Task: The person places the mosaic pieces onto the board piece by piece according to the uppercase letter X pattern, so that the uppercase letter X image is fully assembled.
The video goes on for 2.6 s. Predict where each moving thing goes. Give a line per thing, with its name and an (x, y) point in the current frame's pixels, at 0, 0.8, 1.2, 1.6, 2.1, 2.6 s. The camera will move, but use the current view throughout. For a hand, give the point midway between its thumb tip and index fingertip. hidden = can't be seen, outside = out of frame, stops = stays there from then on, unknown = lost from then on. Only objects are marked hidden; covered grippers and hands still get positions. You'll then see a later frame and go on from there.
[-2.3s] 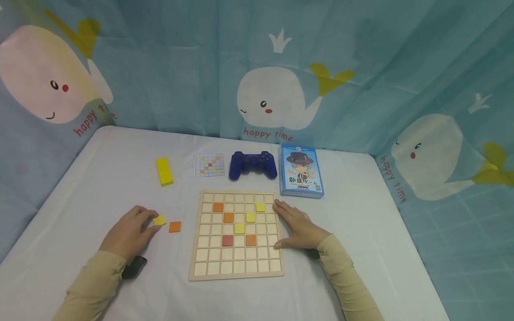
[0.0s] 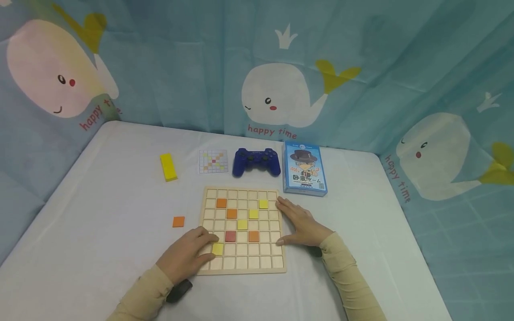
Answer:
orange square mosaic tile: (178, 221) (180, 220) (184, 215) (209, 214) (257, 240) (265, 248)
left hand: (208, 251) (168, 224) (174, 218) (200, 216) (249, 244) (260, 250)

